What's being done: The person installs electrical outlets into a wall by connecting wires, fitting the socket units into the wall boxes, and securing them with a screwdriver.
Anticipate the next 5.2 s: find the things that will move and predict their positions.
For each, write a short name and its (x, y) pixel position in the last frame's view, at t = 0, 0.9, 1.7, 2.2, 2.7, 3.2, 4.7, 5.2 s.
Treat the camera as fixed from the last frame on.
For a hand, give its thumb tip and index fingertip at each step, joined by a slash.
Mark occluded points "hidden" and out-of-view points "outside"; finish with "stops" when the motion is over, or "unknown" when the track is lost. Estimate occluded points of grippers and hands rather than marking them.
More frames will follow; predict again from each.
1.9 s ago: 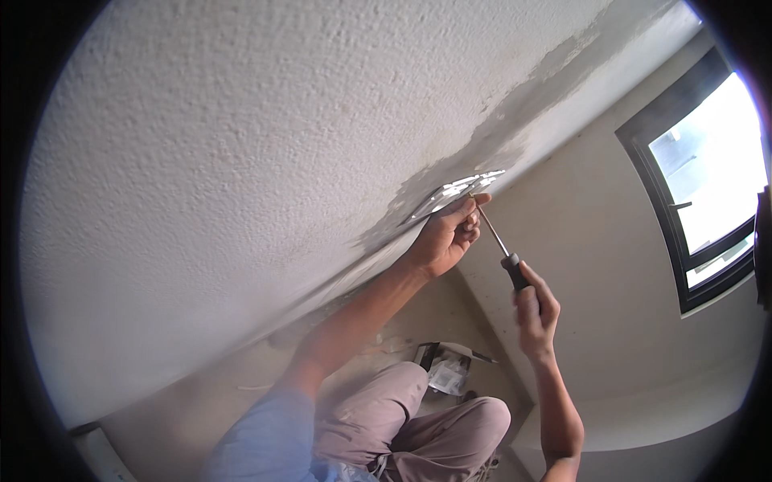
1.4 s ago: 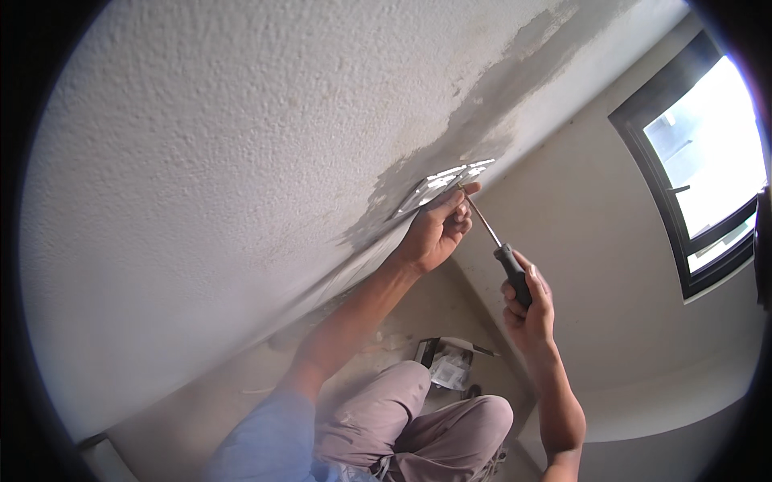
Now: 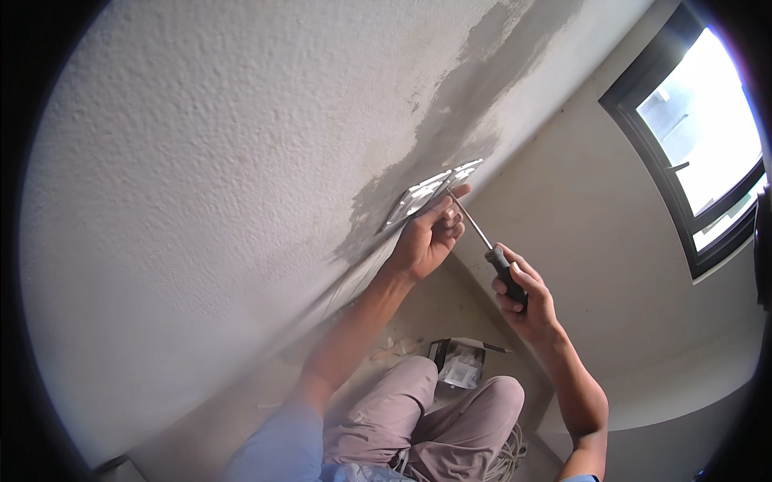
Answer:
dark gray-handled screwdriver: (493, 254) (498, 251) (419, 359) (470, 331) (459, 348) (446, 365) (468, 268) (468, 272)
brass screw: hidden hidden hidden hidden (418, 301) (406, 319) (451, 195) (447, 187)
left hand: (448, 197)/(467, 191) (440, 200)/(455, 191) (407, 354)/(393, 324) (415, 303)/(417, 302) (414, 297)/(415, 299) (407, 322)/(403, 320) (452, 202)/(446, 201) (453, 196)/(441, 190)
right hand: (503, 278)/(514, 236) (506, 274)/(505, 240) (418, 367)/(418, 353) (470, 342)/(466, 315) (464, 360)/(455, 334) (450, 374)/(440, 355) (467, 298)/(479, 273) (469, 299)/(479, 276)

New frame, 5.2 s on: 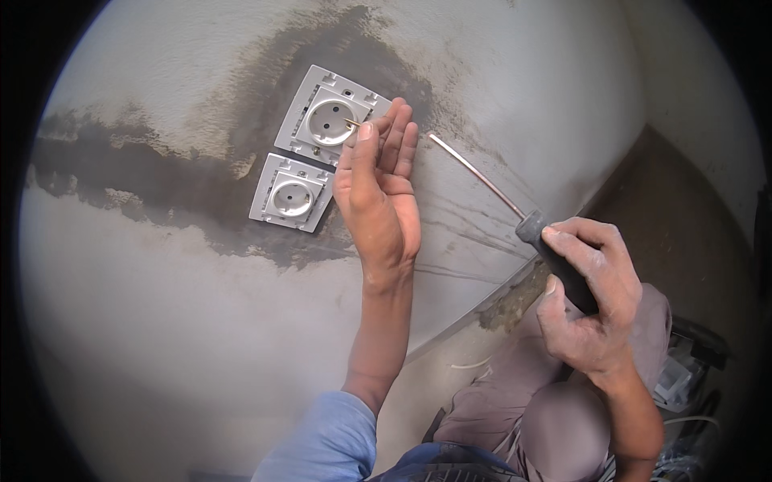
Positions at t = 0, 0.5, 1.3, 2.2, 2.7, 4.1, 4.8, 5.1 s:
dark gray-handled screwdriver: (531, 225) (508, 222) (479, 197) (446, 187) (413, 156) (422, 151) (441, 147) (416, 148)
brass screw: (353, 123) (378, 125) (365, 109) (353, 97) (355, 96) (390, 98) (411, 89) (406, 87)
left hand: (360, 130)/(385, 115) (370, 142)/(397, 119) (369, 125)/(393, 105) (349, 111)/(377, 96) (351, 105)/(375, 89) (391, 114)/(412, 93) (420, 116)/(421, 85) (415, 116)/(424, 86)
right hand: (561, 284)/(549, 234) (547, 283)/(534, 232) (526, 262)/(501, 208) (500, 284)/(464, 206) (474, 266)/(434, 176) (500, 231)/(522, 73) (512, 228)/(527, 113) (480, 223)/(493, 131)

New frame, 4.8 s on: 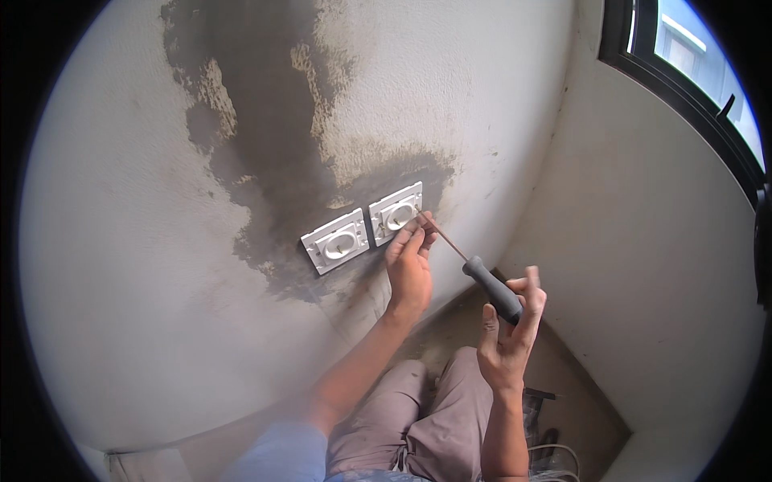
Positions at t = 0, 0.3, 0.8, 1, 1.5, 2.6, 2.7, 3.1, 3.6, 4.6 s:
left hand: (418, 232)/(424, 214) (419, 232)/(426, 216) (480, 263)/(501, 247) (481, 260)/(502, 247) (467, 237)/(490, 244) (464, 230)/(482, 243) (459, 229)/(479, 244) (457, 227)/(476, 236) (478, 266)/(494, 251) (460, 233)/(478, 240)
right hand: (494, 300)/(513, 269) (501, 295)/(507, 272) (510, 313)/(506, 278) (503, 311)/(510, 270) (503, 308)/(513, 267) (504, 317)/(517, 272) (503, 321)/(514, 278) (498, 303)/(515, 265) (502, 298)/(517, 259) (503, 308)/(514, 276)

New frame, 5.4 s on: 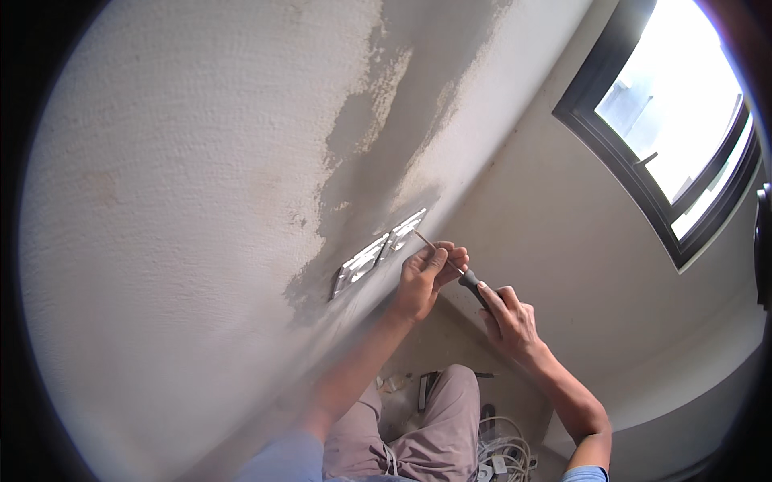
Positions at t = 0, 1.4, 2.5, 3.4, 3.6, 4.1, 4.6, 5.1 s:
dark gray-handled screwdriver: (467, 277) (450, 276) (460, 282) (457, 285) (457, 283) stops
left hand: (439, 250)/(451, 247) (415, 239)/(424, 243) (420, 254)/(432, 254) (423, 254)/(430, 255) (422, 252)/(428, 253) (416, 248)/(426, 247) (416, 247)/(430, 243) (414, 248)/(427, 241)
right hand: (485, 306)/(485, 280) (476, 301)/(474, 273) (471, 305)/(472, 271) (482, 288)/(460, 282) (486, 293)/(463, 279) (468, 299)/(463, 266) (477, 302)/(481, 259) (483, 301)/(475, 271)

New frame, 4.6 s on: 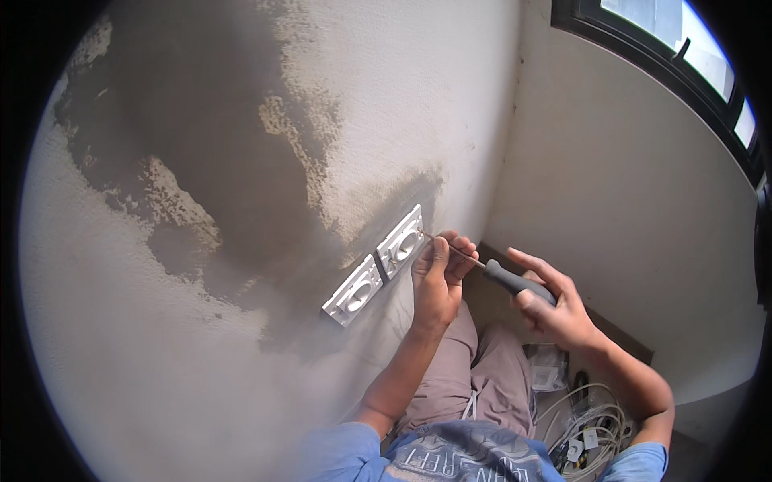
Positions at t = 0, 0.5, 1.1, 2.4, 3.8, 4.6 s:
dark gray-handled screwdriver: (490, 269) (494, 269) (495, 269) (485, 276) (591, 391) hidden
green and black ratchet screwdriver: hidden hidden hidden (556, 466) (556, 466) (546, 426)
left hand: (441, 242)/(457, 233) (439, 244)/(453, 231) (452, 245)/(468, 237) (435, 242)/(448, 229) (516, 343)/(515, 347) (529, 380)/(530, 378)
right hand: (515, 300)/(509, 246) (527, 293)/(517, 253) (541, 291)/(513, 273) (527, 300)/(518, 271) (585, 406)/(591, 400) (545, 439)/(541, 434)

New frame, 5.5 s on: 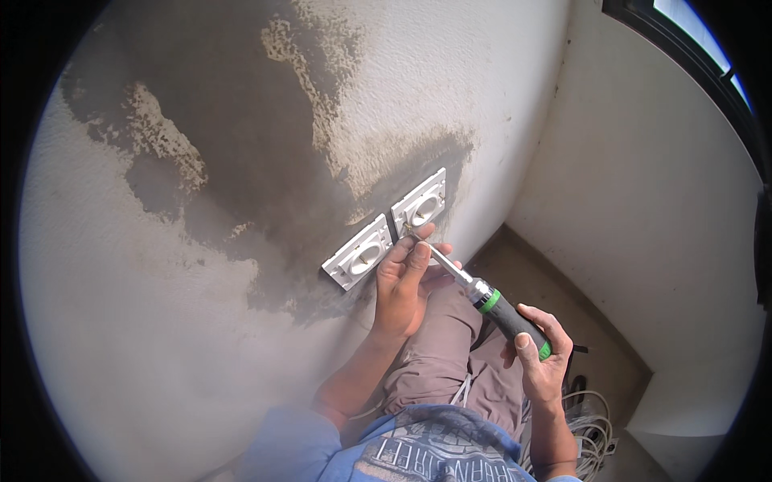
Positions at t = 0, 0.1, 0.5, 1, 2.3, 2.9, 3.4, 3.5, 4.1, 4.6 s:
brass screw: (411, 234) (411, 234) (413, 234) (413, 231) (432, 224) (436, 224) (438, 224) (430, 224) (424, 225) (422, 224)
left hand: (418, 247)/(429, 227) (419, 248)/(429, 228) (422, 246)/(429, 224) (420, 244)/(429, 223) (461, 243)/(485, 277) (457, 238)/(484, 271) (454, 238)/(481, 271) (454, 236)/(481, 270) (462, 230)/(480, 270) (470, 231)/(480, 271)
right hand: (518, 337)/(519, 310) (520, 336)/(520, 311) (522, 334)/(521, 310) (510, 347)/(505, 316) (542, 336)/(536, 315) (536, 343)/(539, 307) (560, 319)/(531, 313) (542, 341)/(540, 306) (533, 348)/(547, 299) (528, 347)/(533, 305)

